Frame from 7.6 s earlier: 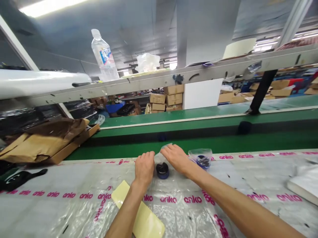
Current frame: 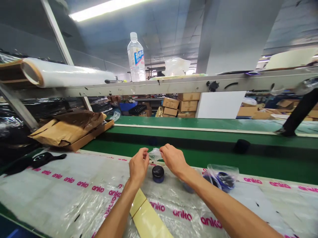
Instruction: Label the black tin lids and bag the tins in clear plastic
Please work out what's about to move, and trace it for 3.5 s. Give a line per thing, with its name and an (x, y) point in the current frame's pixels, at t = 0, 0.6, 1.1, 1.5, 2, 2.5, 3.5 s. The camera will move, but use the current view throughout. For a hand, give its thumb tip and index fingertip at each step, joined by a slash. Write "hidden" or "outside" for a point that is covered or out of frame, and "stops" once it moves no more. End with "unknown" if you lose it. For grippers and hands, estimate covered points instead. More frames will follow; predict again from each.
blue tin with black lid: (158, 174) (158, 174) (159, 174) (159, 173) (160, 174) (159, 174) (165, 171)
clear plastic bag: (155, 155) (160, 162) (163, 170) (162, 169) (162, 168) (160, 166) (163, 168)
left hand: (147, 156)/(148, 151) (149, 171)/(152, 170) (148, 179)/(154, 180) (151, 175)/(153, 177) (155, 169)/(157, 165) (158, 180)/(157, 170) (157, 164)/(155, 167)
right hand: (162, 153)/(161, 153) (166, 170)/(165, 170) (168, 178)/(164, 177) (168, 177)/(164, 178) (168, 175)/(166, 174) (167, 176)/(167, 176) (170, 160)/(169, 165)

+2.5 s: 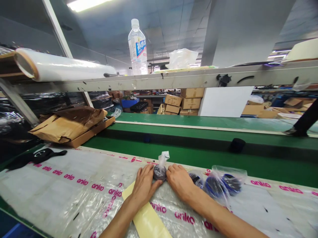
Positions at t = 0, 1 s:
blue tin with black lid: (160, 173) (166, 171)
left hand: (159, 180)/(158, 169) (158, 164)/(156, 166)
right hand: (169, 176)/(168, 176) (172, 160)/(170, 165)

